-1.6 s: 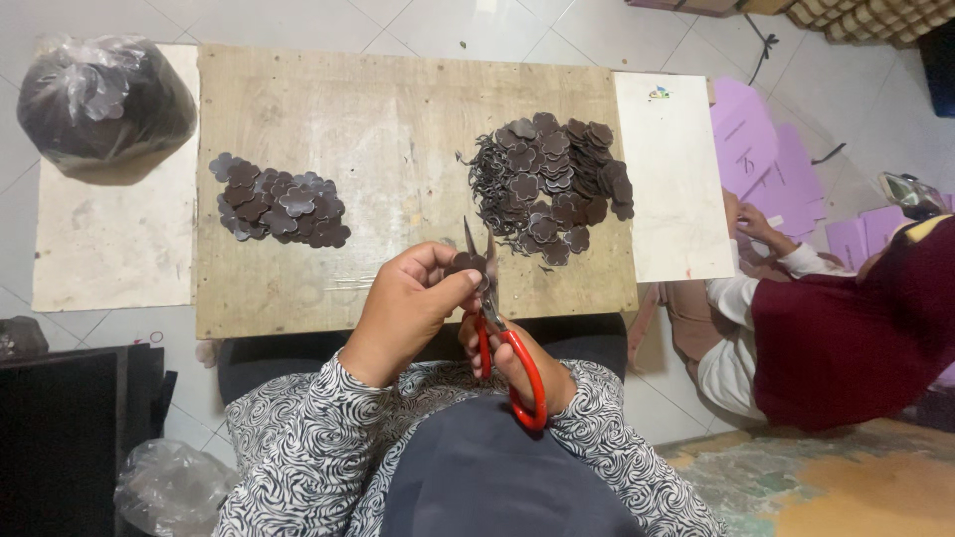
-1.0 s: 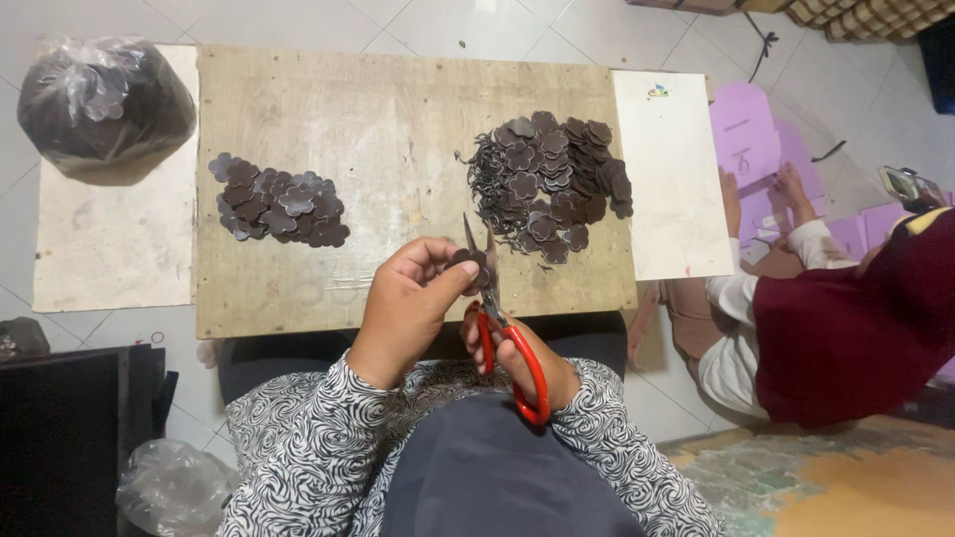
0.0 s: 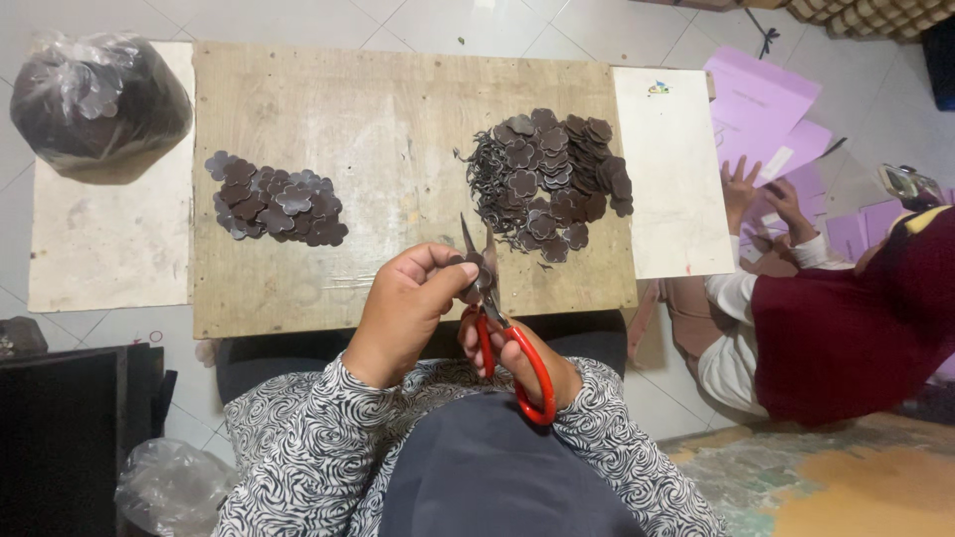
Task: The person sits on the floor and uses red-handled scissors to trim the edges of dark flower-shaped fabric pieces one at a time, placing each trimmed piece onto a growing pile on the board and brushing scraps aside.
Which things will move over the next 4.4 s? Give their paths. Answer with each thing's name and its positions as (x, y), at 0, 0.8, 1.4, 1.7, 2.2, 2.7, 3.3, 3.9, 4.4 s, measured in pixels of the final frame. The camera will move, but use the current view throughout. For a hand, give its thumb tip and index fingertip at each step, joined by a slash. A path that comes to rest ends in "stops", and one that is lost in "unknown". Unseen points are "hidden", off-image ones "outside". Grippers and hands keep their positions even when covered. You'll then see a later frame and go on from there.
red-handled scissors: (495, 318) (498, 312) (494, 313) (492, 311) (516, 280) (530, 274) (548, 271) (568, 269) (580, 250)
dark flower-shaped fabric piece: (472, 273) (477, 270) (455, 267) (456, 264) (435, 247) hidden hidden hidden hidden
left hand: (468, 270)/(472, 270) (471, 267)/(472, 266) (457, 264)/(456, 258) (453, 260)/(453, 254) (425, 248)/(430, 233) (328, 223)/(229, 210) (334, 185)/(261, 143) (371, 231)/(298, 176) (516, 235)/(482, 180)
right hand: (513, 348)/(472, 349) (496, 326)/(484, 341) (487, 325)/(483, 345) (486, 320)/(482, 344) (515, 288)/(505, 315) (526, 280)/(517, 304) (541, 281)/(531, 304) (544, 273)/(540, 299) (560, 250)/(550, 276)

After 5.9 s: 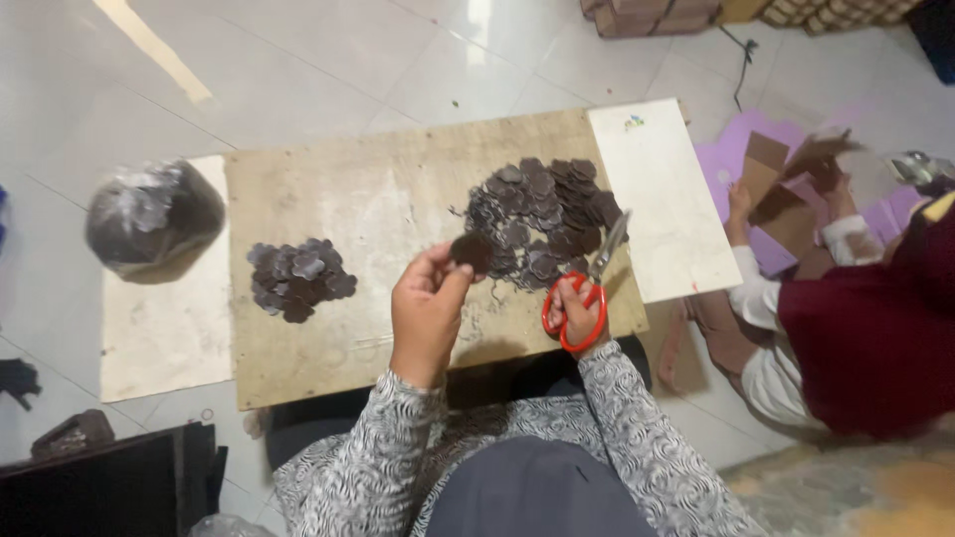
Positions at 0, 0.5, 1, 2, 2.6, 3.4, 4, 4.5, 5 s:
red-handled scissors: (591, 279) (572, 224) (574, 275) (510, 334) (511, 332) (509, 333) (508, 339) (506, 340) (503, 347)
dark flower-shaped fabric piece: (473, 254) (483, 247) (483, 282) (476, 268) (482, 270) (477, 269) (471, 273) (467, 276) (470, 286)
left hand: (467, 267)/(469, 248) (473, 265)/(474, 252) (471, 293)/(466, 281) (479, 280)/(466, 283) (485, 281)/(471, 288) (478, 280)/(467, 285) (471, 285)/(459, 284) (466, 287)/(457, 282) (472, 299)/(462, 291)
right hand: (565, 280)/(562, 304) (502, 260)/(520, 250) (512, 301)/(530, 291) (485, 381)/(476, 342) (486, 370)/(468, 326) (510, 360)/(485, 356) (510, 361)/(498, 366) (506, 361)/(501, 372) (504, 369)/(492, 372)

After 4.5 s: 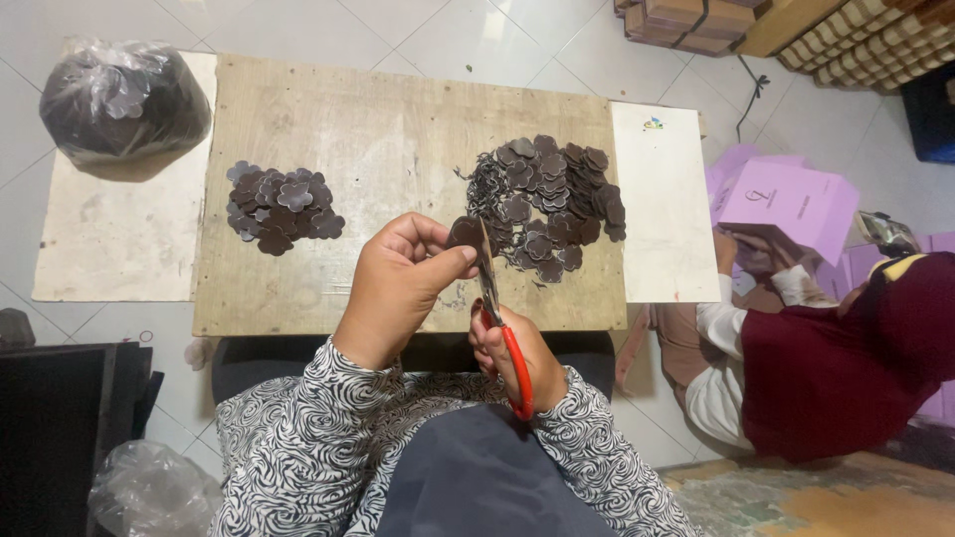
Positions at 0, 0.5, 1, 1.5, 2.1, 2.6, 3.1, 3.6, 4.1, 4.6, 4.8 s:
dark flower-shaped fabric piece: (469, 240) (469, 251) (467, 247) (471, 254) (475, 254) (478, 263) (477, 264) (483, 270) (480, 269) (485, 273) (481, 277)
left hand: (466, 251)/(456, 244) (468, 264)/(459, 255) (467, 256)/(458, 249) (473, 264)/(472, 262) (476, 258)/(476, 253) (484, 271)/(484, 267) (478, 269)/(485, 267) (486, 275)/(489, 278) stops
right hand: (492, 333)/(481, 344) (490, 340)/(472, 343) (489, 333)/(473, 340) (499, 338)/(471, 345) (506, 340)/(470, 343) (508, 341)/(476, 342) (509, 343)/(462, 330) (524, 347)/(466, 313) (519, 349)/(470, 344) (520, 346)/(473, 353) (517, 344)/(479, 357)

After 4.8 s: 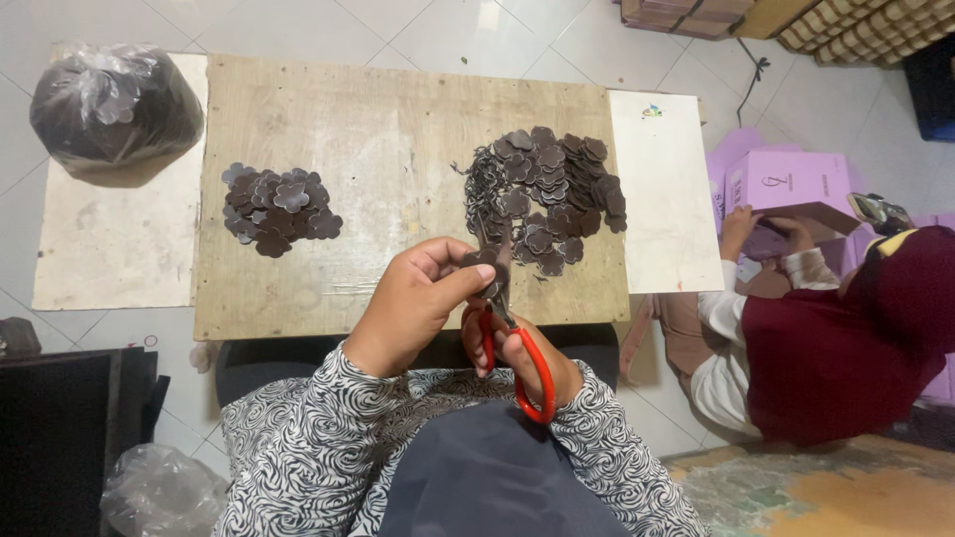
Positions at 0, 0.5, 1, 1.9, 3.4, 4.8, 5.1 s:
dark flower-shaped fabric piece: (480, 272) (480, 264) (479, 262) (466, 257) (470, 266) (476, 246) (476, 250)
left hand: (483, 272)/(485, 270) (485, 266)/(487, 263) (484, 262)/(484, 260) (464, 252)/(467, 254) (480, 265)/(478, 263) (485, 257)/(489, 266) (486, 260)/(485, 270)
right hand: (518, 338)/(480, 351) (505, 324)/(482, 337) stops

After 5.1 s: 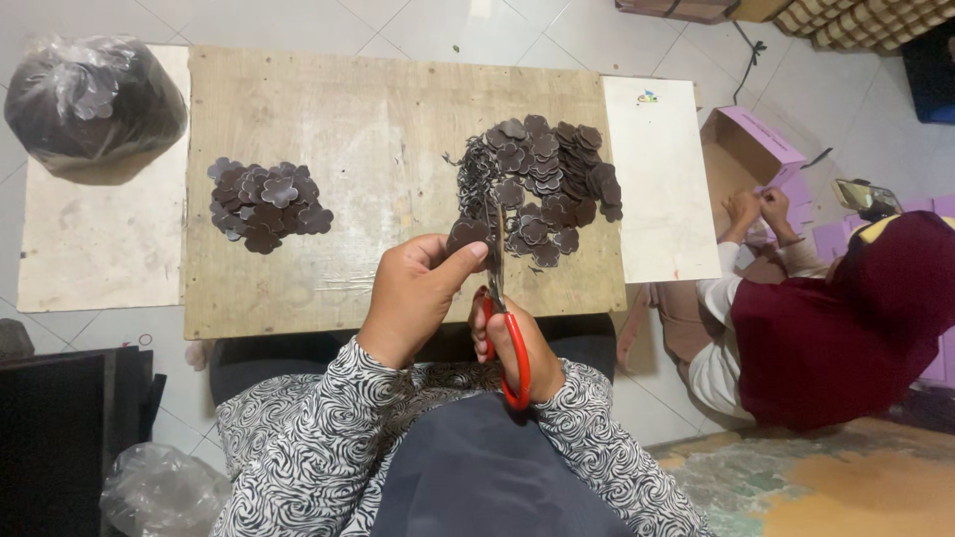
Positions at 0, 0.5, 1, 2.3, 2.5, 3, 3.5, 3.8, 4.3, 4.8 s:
dark flower-shaped fabric piece: (469, 242) (466, 239) (458, 235) (454, 244) (452, 244) (457, 254) (458, 252) (459, 255) (468, 257) (477, 267)
left hand: (479, 251)/(479, 261) (473, 249)/(478, 255) (461, 244)/(466, 249) (457, 253)/(458, 261) (454, 251)/(455, 261) (460, 259)/(466, 267) (461, 260)/(462, 271) (463, 261)/(467, 269) (466, 262)/(466, 258) (478, 272)/(483, 278)
right hand: (496, 316)/(478, 329) (497, 313)/(485, 332) (495, 318)/(488, 338) (486, 328)/(473, 338) (486, 328)/(472, 324) (497, 331)/(468, 323) (499, 334)/(469, 329) (501, 336)/(471, 330) (504, 338)/(472, 330) (515, 339)/(466, 319)

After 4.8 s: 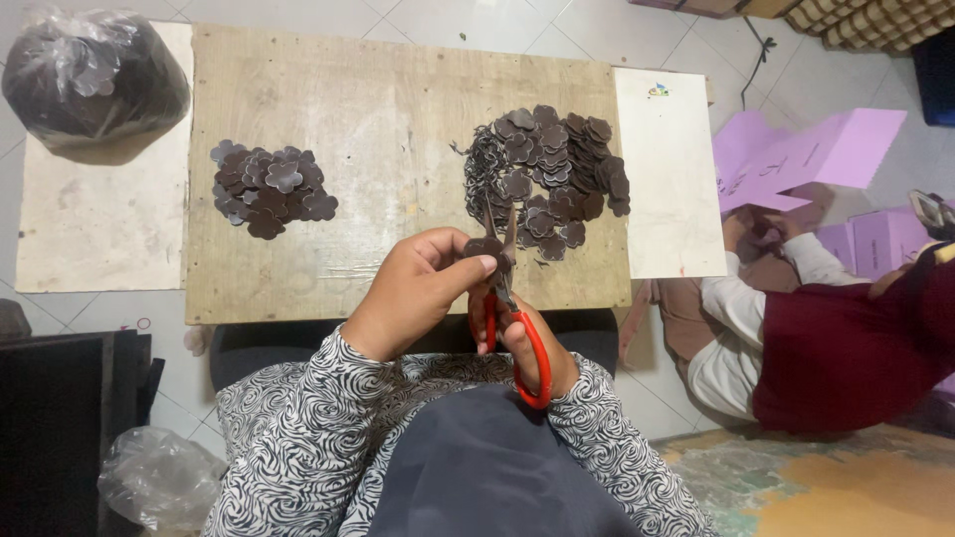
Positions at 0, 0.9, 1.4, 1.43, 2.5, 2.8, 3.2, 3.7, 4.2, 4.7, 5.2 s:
dark flower-shaped fabric piece: (483, 258) (484, 254) (476, 246) (475, 246) (453, 233) (450, 230) (452, 241) stops
left hand: (485, 262)/(489, 269) (486, 257)/(485, 264) (475, 248)/(480, 250) (474, 248)/(479, 250) (462, 239)/(462, 241) (455, 233)/(458, 239) (458, 242)/(460, 247) (460, 245)/(462, 248) (459, 237)/(461, 242) (461, 246)/(463, 250) (460, 245)/(462, 248)
right hand: (521, 331)/(470, 311) (511, 314)/(486, 319) (506, 313)/(490, 325) (505, 312)/(490, 326) (492, 309)/(485, 330) (488, 309)/(486, 333) (493, 317)/(488, 336) stops

